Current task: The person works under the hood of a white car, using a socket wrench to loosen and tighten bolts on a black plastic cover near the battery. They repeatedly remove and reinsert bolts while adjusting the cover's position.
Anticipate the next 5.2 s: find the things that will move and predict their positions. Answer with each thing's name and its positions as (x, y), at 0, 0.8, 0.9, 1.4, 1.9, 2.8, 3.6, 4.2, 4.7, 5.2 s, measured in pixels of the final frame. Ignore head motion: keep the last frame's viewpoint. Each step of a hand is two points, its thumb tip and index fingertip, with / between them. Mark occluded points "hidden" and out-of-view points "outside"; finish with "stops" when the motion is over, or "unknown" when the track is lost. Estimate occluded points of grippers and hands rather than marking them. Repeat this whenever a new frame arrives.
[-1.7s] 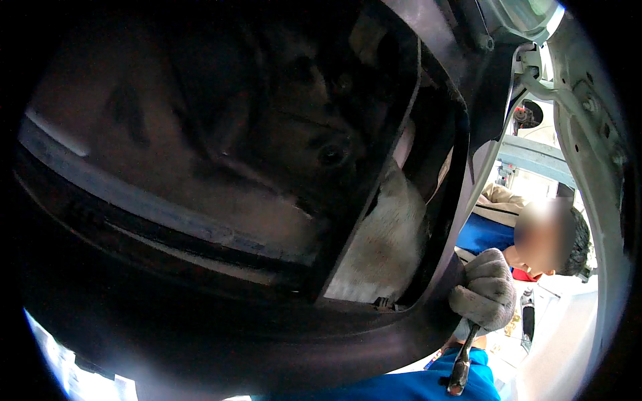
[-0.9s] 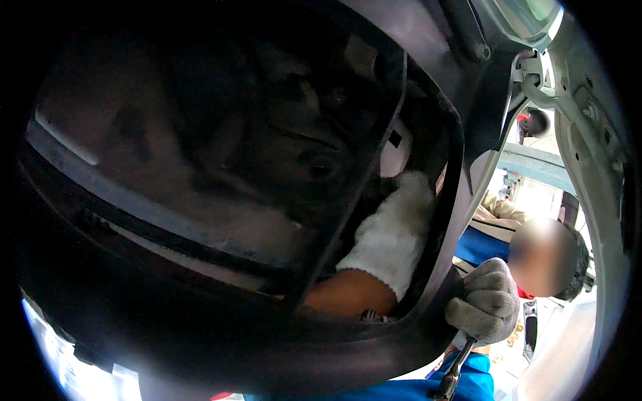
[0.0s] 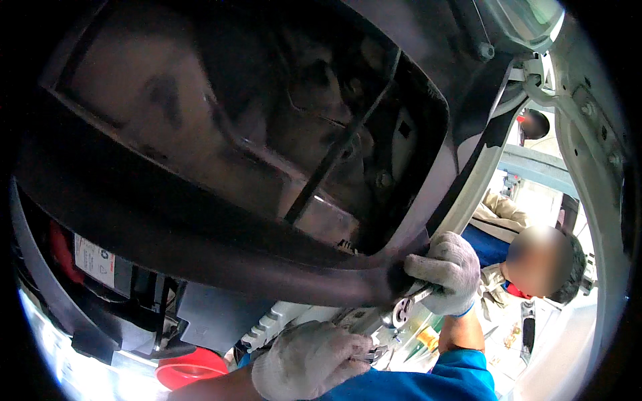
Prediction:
ratchet wrench with green handle: (423, 294) (431, 316) (410, 321) (406, 301) (409, 294) (460, 286) (459, 206) (462, 202) (464, 198) (451, 126)
chrome socket: (371, 355) (327, 306) (324, 301) (339, 304) (362, 281) (439, 283) (447, 142) hidden hidden (404, 86)
left hand: (359, 376)/(357, 350) (327, 340)/(332, 266) (301, 328)/(332, 261) (339, 341)/(337, 273) (362, 303)/(365, 251) (412, 306)/(424, 253) (417, 303)/(429, 262) (457, 285)/(497, 186) (450, 221)/(451, 125) (406, 301)/(430, 240)
right hand: (408, 298)/(408, 267) (428, 334)/(401, 296) (421, 336)/(379, 291) (404, 301)/(373, 287) (405, 277)/(385, 290) (419, 316)/(427, 244) (463, 147)/(439, 133) (429, 276)/(418, 181) (463, 230)/(443, 197) (464, 136)/(444, 127)

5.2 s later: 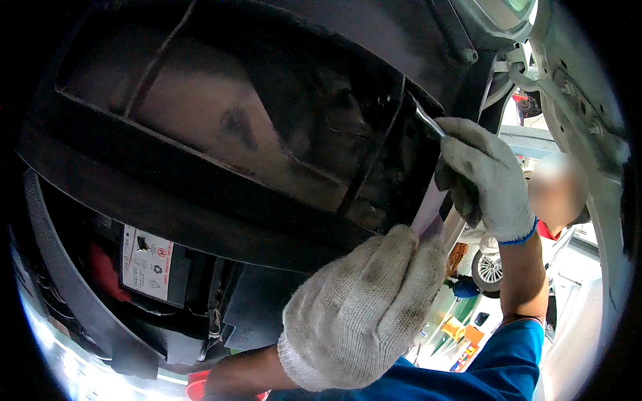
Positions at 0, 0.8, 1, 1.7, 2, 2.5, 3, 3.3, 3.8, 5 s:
ratchet wrench with green handle: (439, 132) (426, 126) (424, 128) (423, 129) (417, 135) (397, 126) (396, 143) (386, 153) (380, 133) hidden
left hand: (411, 299)/(424, 245) (415, 299)/(437, 247) (414, 299)/(437, 248) (413, 305)/(430, 252) (399, 306)/(416, 267) (401, 295)/(420, 255) (392, 300)/(400, 259) (398, 288)/(413, 251) (393, 233)/(400, 182) unknown
right hand: (451, 141)/(434, 133) (428, 145)/(435, 111) (426, 152)/(432, 111) (429, 161)/(432, 110) (416, 178)/(423, 114) (385, 186)/(405, 113) (382, 190)/(399, 126) (369, 191)/(380, 123) (389, 210)/(391, 140) (468, 271)/(478, 263)

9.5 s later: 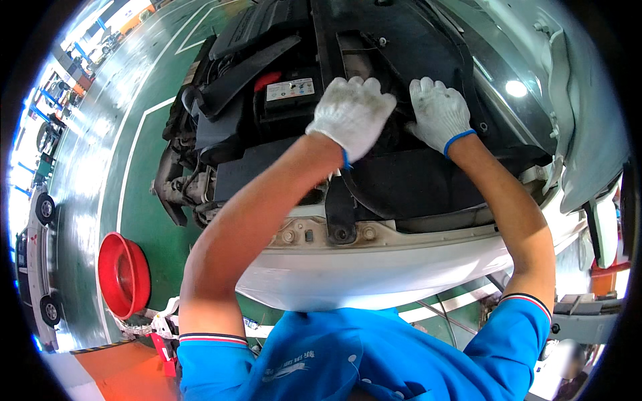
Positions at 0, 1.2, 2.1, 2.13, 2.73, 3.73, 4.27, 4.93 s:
ratchet wrench with green handle: hidden (397, 108) (396, 110) (397, 111) (352, 114) (267, 189) (345, 171) (488, 233)
left hand: (376, 116)/(385, 107) (376, 110)/(386, 100) (382, 117)/(384, 108) (383, 117)/(384, 108) (329, 123)/(328, 109) (244, 212)/(233, 194) (318, 232)/(308, 216) (400, 135)/(415, 133)
right hand: (415, 116)/(421, 94) (428, 106)/(431, 83) (426, 106)/(430, 84) (427, 107)/(431, 84) (432, 103)/(431, 87) (426, 121)/(429, 118) (361, 197)/(340, 181) (481, 240)/(440, 235)

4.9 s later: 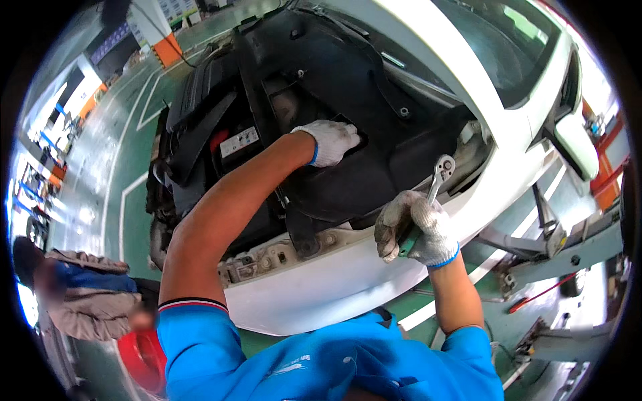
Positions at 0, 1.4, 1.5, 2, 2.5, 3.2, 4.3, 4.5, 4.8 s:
ratchet wrench with green handle: (429, 200) (438, 208) (440, 208) (407, 199) (358, 221) (349, 235) (362, 141) (366, 143) (367, 140)
chrome socket: hidden hidden hidden (316, 160) (302, 208) (315, 218) hidden hidden hidden
left hand: (338, 149)/(353, 142) (326, 145)/(333, 134) (323, 140)/(327, 129) (320, 170)/(321, 144) (311, 225)/(306, 193) (309, 228)/(303, 175) (343, 138)/(340, 120) (345, 137)/(340, 125) (339, 131)/(339, 125)
right hand: (421, 208)/(389, 220) (429, 241)/(396, 255) (430, 243)/(396, 257) (414, 210)/(371, 187) (351, 222)/(335, 209) (340, 192)/(329, 226) (375, 160)/(371, 143) (376, 158)/(373, 141) (370, 149)/(367, 136)

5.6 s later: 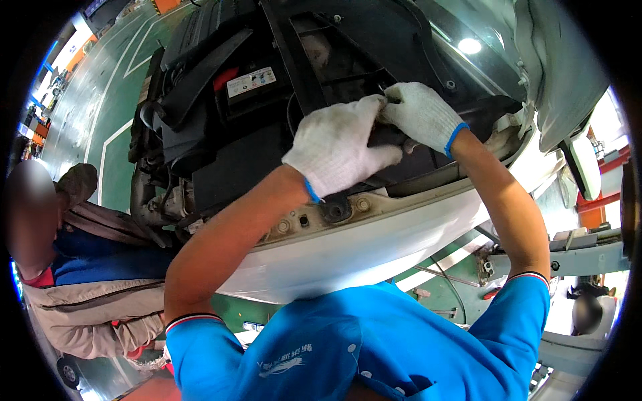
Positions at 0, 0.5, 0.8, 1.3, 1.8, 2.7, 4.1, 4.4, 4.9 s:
ratchet wrench with green handle: (387, 112) (379, 97) (381, 96) (356, 90) (373, 93) (380, 93) (364, 87) (380, 93) (362, 89)
left hand: (391, 149)/(371, 100) (388, 131)/(373, 107) (393, 135)/(379, 110) (342, 103)/(342, 92) (369, 119)/(362, 103) (376, 122)/(370, 107) (340, 97)/(350, 84) (372, 117)/(365, 103) (339, 98)/(354, 89)
right hand: (379, 109)/(387, 108) (403, 92)/(394, 82) (396, 84)/(386, 81) (388, 84)/(378, 77) (390, 86)/(379, 77) (386, 84)/(378, 77) (396, 104)/(381, 93) (409, 113)/(393, 103) (403, 113)/(384, 101)

